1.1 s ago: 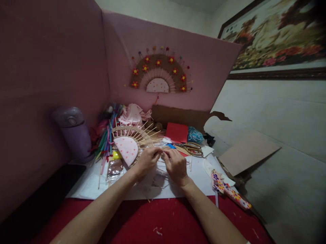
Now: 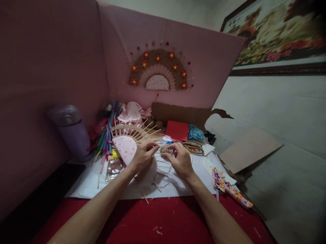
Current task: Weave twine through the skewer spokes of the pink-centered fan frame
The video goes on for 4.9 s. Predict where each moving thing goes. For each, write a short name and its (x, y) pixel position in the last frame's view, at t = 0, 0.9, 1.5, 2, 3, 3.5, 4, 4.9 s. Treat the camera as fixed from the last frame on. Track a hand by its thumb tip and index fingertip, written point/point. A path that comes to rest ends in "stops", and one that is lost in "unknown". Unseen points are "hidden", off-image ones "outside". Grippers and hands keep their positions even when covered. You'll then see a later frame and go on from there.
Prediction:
thin twine strand: (160, 150) (163, 152) (163, 153) (168, 146) (165, 149) stops
left hand: (159, 147)/(159, 150) (159, 153)/(165, 154) (158, 154)/(163, 155) (158, 151)/(163, 153) (163, 152)/(162, 155) stops
right hand: (163, 153)/(167, 151) (167, 153)/(164, 153) (166, 155)/(162, 154) (179, 144)/(177, 145) (168, 149)/(166, 150) (166, 153)/(162, 153) (166, 153)/(162, 151) (167, 152)/(165, 153)

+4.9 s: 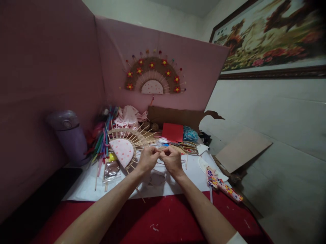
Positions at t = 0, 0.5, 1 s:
thin twine strand: (160, 152) (166, 144) (150, 162)
left hand: (159, 153)/(160, 156) (156, 148)/(154, 151) (155, 148)/(152, 150)
right hand: (163, 153)/(160, 154) (180, 139)/(180, 140) (146, 228)/outside

